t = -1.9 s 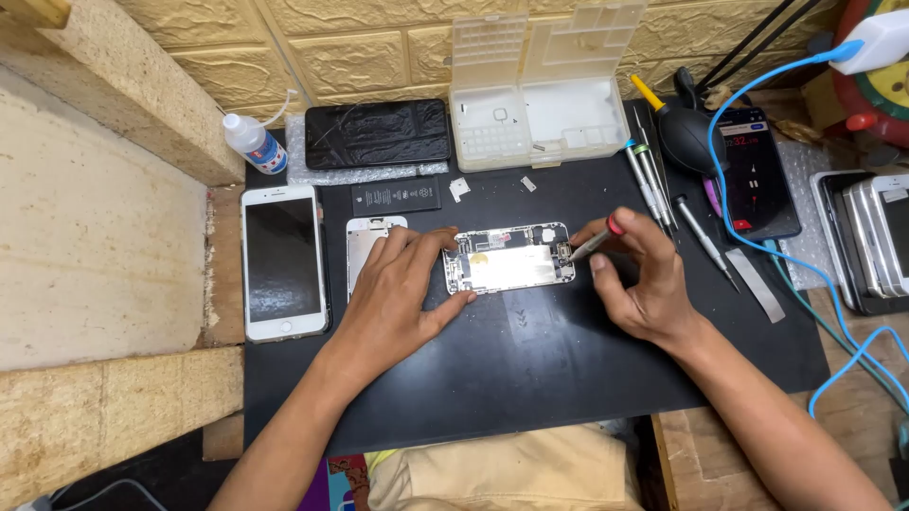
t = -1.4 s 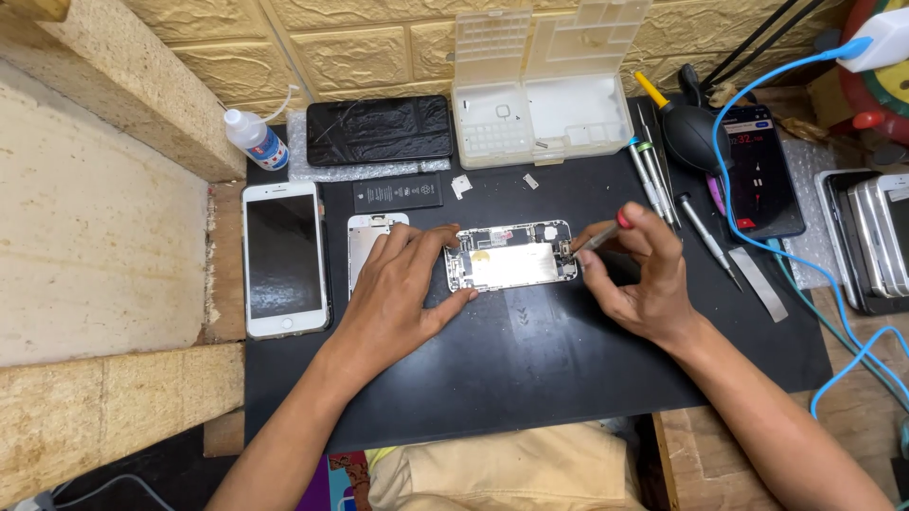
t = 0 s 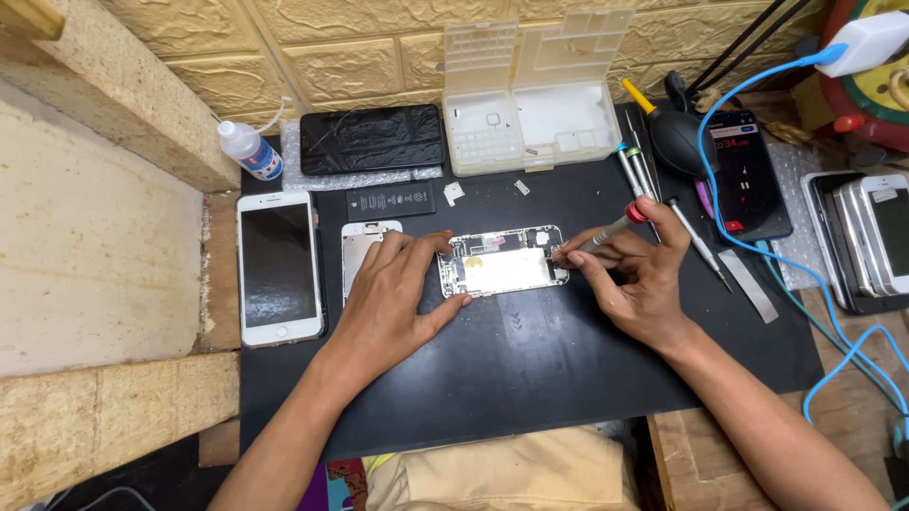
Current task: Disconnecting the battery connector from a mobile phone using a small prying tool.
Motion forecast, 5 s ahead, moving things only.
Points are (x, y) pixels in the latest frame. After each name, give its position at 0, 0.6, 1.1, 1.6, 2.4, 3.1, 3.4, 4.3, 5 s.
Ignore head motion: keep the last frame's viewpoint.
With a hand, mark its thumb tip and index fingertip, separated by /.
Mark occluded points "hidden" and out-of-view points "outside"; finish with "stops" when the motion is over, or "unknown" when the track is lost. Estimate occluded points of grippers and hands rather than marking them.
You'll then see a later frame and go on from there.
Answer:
right hand: (578, 255)/(644, 190) (577, 256)/(641, 191) (579, 254)/(643, 191) (575, 259)/(634, 201) (572, 257)/(632, 196) (585, 254)/(655, 190) (581, 256)/(639, 200) (581, 255)/(618, 205) (584, 254)/(632, 196)

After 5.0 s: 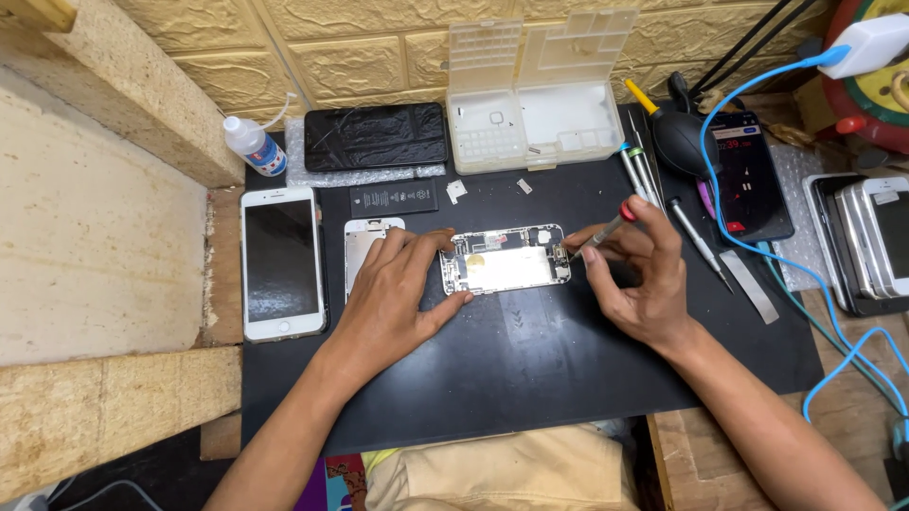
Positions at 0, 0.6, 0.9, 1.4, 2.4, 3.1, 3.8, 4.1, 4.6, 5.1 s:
silver precision screwdriver with red cap: (601, 234) (595, 243) (602, 241) (613, 225) (562, 260) (584, 251) (562, 258) (618, 219) (637, 222) (645, 235)
right hand: (586, 253)/(634, 195) (579, 256)/(627, 202) (582, 254)/(638, 199) (619, 233)/(653, 170) (564, 268)/(582, 270) (573, 264)/(584, 260) (563, 272)/(576, 269) (615, 240)/(613, 228) (640, 237)/(633, 226) (635, 248)/(632, 237)

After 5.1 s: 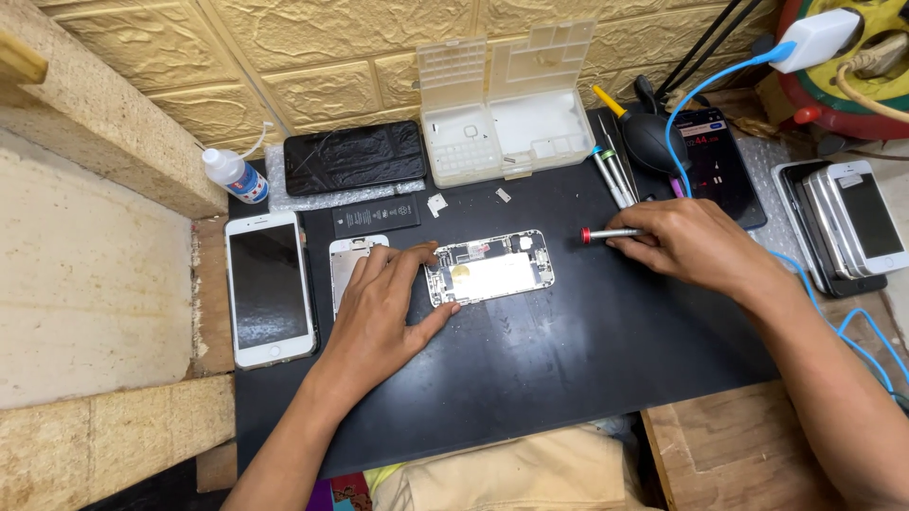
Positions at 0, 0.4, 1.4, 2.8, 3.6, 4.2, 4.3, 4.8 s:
silver precision screwdriver with red cap: (625, 233) (616, 226) (620, 219) (579, 243) (579, 244) (568, 250) (565, 252) (576, 241)
right hand: (616, 246)/(613, 236) (612, 238)/(603, 228) (612, 231)/(604, 218) (561, 251)/(607, 203) (560, 254)/(608, 204) (559, 263)/(594, 211) (551, 265)/(588, 211) (557, 261)/(609, 193)

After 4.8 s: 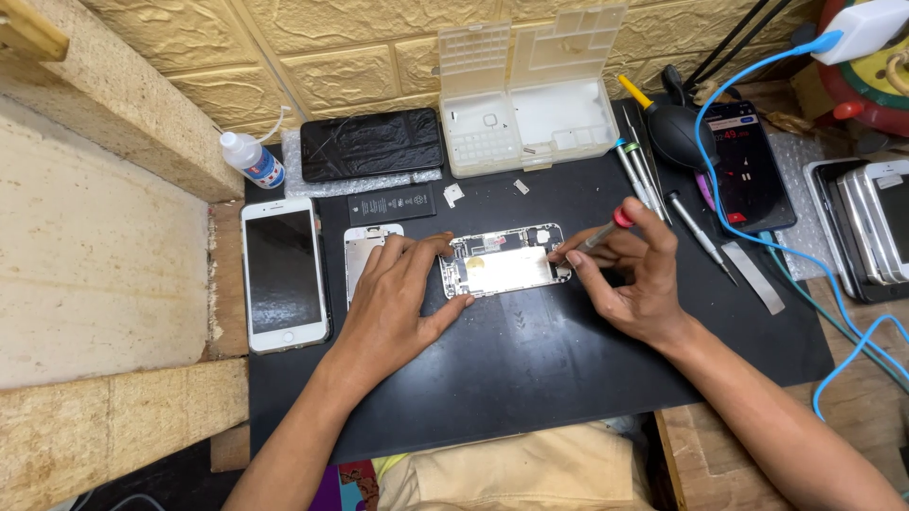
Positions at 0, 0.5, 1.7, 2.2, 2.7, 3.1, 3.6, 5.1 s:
silver precision screwdriver with red cap: (595, 237) (601, 228) (589, 229) (577, 232) (575, 234) (581, 234) (581, 230) (592, 223)
right hand: (574, 257)/(632, 189) (582, 246)/(647, 181) (575, 236)/(625, 183) (568, 248)/(607, 192) (575, 246)/(604, 197) (565, 246)/(606, 196) (572, 248)/(611, 193) (573, 241)/(632, 179)

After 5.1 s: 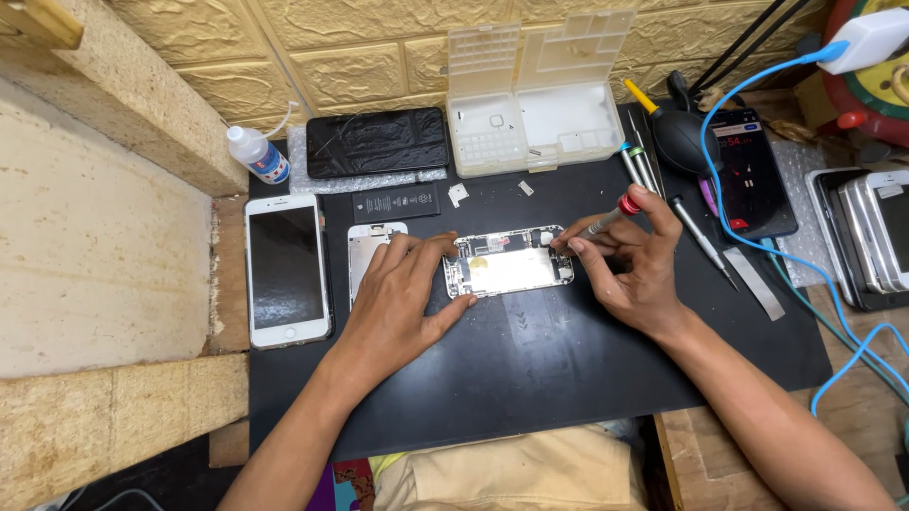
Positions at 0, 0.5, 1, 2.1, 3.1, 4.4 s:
silver precision screwdriver with red cap: (596, 226) (601, 222) (624, 195) (571, 269) (605, 206) (616, 200)
right hand: (578, 243)/(638, 182) (577, 243)/(641, 179) (609, 201)/(665, 154) (574, 277)/(551, 271) (609, 218)/(624, 213) (621, 213)/(610, 207)

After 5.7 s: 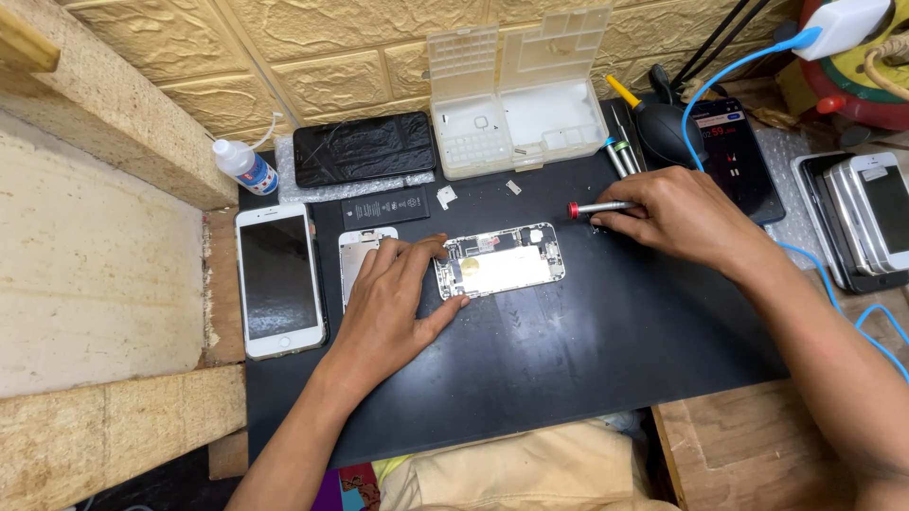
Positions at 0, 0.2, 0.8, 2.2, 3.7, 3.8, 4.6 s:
silver precision screwdriver with red cap: (612, 206) (614, 206) (613, 203) (605, 204) (602, 223) (602, 223) (611, 219)
right hand: (597, 220)/(598, 210) (606, 216)/(601, 212) (603, 215)/(600, 210) (602, 220)/(597, 210) (596, 236)/(597, 227) (598, 237)/(597, 228) (609, 236)/(603, 222)

